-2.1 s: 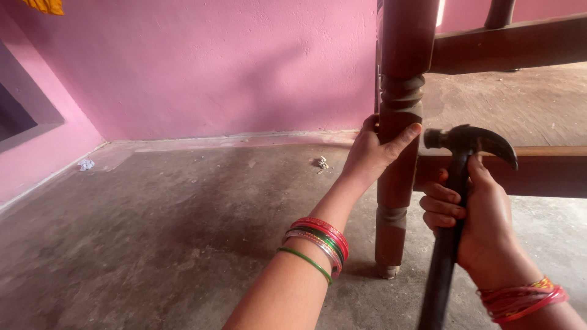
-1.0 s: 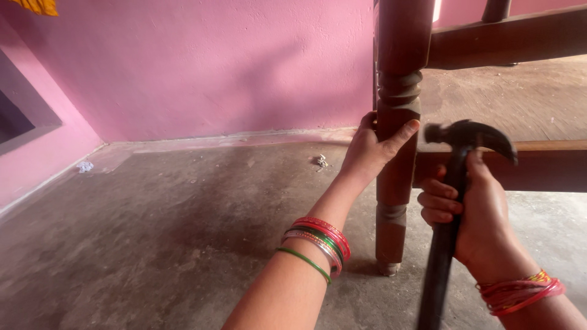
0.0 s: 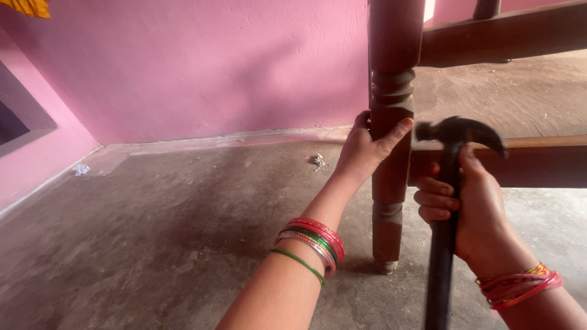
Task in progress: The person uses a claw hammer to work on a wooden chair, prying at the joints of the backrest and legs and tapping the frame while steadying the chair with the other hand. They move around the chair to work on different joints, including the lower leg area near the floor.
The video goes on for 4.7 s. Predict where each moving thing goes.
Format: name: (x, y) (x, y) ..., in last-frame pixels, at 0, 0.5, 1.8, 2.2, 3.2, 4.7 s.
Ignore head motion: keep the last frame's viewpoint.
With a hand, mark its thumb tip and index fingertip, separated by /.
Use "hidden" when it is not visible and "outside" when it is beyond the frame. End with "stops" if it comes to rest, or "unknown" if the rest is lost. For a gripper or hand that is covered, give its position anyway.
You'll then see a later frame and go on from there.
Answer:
right hand: (472, 144)/(445, 169) (468, 145)/(442, 170) (470, 143)/(445, 177) (459, 143)/(441, 183) (458, 147)/(443, 183) (457, 147)/(439, 186)

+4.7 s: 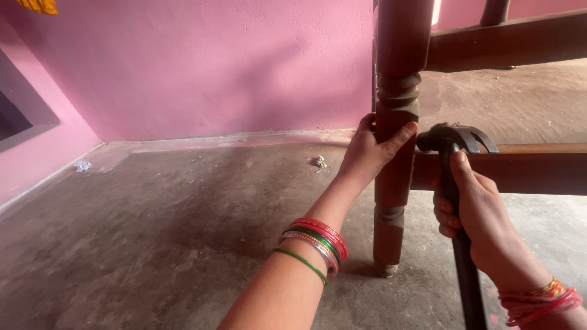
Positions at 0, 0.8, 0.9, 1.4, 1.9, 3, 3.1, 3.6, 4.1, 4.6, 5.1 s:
black claw hammer: (455, 204) (491, 131) (487, 134) (483, 137) (482, 139) (486, 137) (489, 137) (484, 143) (487, 142) (494, 122) (494, 120)
left hand: (414, 129)/(385, 119) (415, 81)/(437, 35) (412, 84)/(433, 43) (444, 97)/(436, 56) (442, 98)/(437, 51) (424, 94)/(434, 51) (422, 94)/(435, 51) (421, 93)/(433, 49) (438, 105)/(434, 53) (438, 109)/(434, 50) (437, 116)/(433, 47)
right hand: (461, 155)/(441, 192) (500, 76)/(473, 115) (495, 79)/(469, 117) (491, 82)/(466, 119) (493, 80)/(465, 116) (502, 73)/(468, 113) (507, 71)/(473, 112) (497, 85)/(469, 121) (500, 78)/(470, 117) (545, 49)/(489, 93) (534, 47)/(493, 82)

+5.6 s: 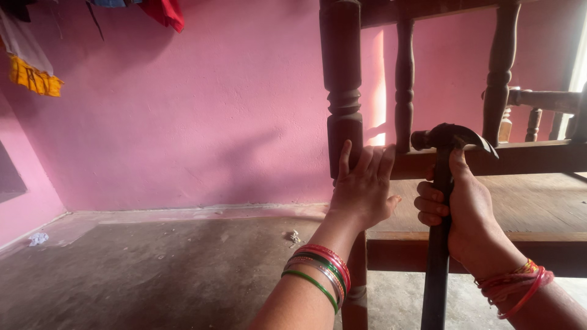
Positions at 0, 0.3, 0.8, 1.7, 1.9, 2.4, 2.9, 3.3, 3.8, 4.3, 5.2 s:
right hand: (463, 150)/(434, 176) (466, 148)/(440, 175) (462, 145)/(437, 174) (465, 143)/(437, 176) (468, 145)/(439, 175) (466, 150)/(437, 180) (469, 151)/(438, 181) (460, 152)/(434, 186) (470, 151)/(438, 181) (469, 150)/(435, 182) (454, 154)/(434, 191)

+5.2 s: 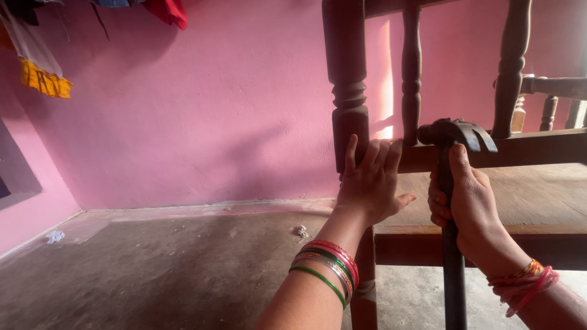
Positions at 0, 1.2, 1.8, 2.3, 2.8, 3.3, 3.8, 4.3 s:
black claw hammer: (448, 202) (447, 205) (445, 186) (442, 179) (433, 140) (449, 129) (452, 128) (455, 123)
left hand: (412, 201)/(395, 139) (416, 202)/(397, 141) (415, 207)/(397, 147) (424, 209)/(397, 148) (409, 142)/(391, 97) (413, 176)/(394, 99) (422, 182)/(394, 99) (421, 184)/(395, 100)
right hand: (462, 149)/(442, 187) (464, 153)/(444, 183) (451, 135)/(432, 167) (448, 123)/(429, 157) (435, 81)/(418, 120) (453, 62)/(437, 105) (444, 57)/(432, 105) (456, 54)/(437, 99)

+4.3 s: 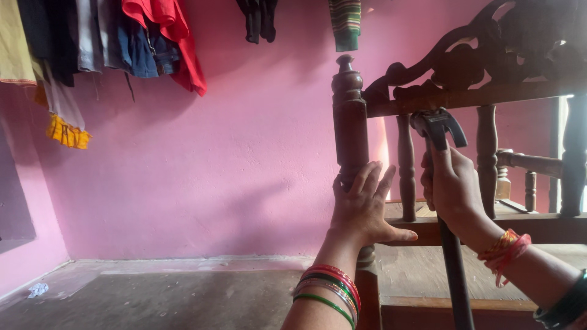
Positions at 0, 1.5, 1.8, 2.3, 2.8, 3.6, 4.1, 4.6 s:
black claw hammer: (441, 191) (436, 193) (435, 192) (442, 193) (475, 169) (499, 179) (511, 177) (520, 181)
left hand: (416, 241)/(389, 166) (415, 246)/(392, 173) (415, 247)/(393, 173) (413, 247)/(392, 175) (412, 217)/(387, 187) (479, 184)/(425, 106) (460, 181)/(432, 118) (466, 177)/(429, 121)
right hand: (437, 138)/(425, 170) (433, 139)/(418, 170) (435, 139)/(420, 169) (439, 139)/(425, 169) (485, 115)/(465, 146) (508, 115)/(488, 150) (517, 116)/(496, 147) (528, 118)/(506, 150)

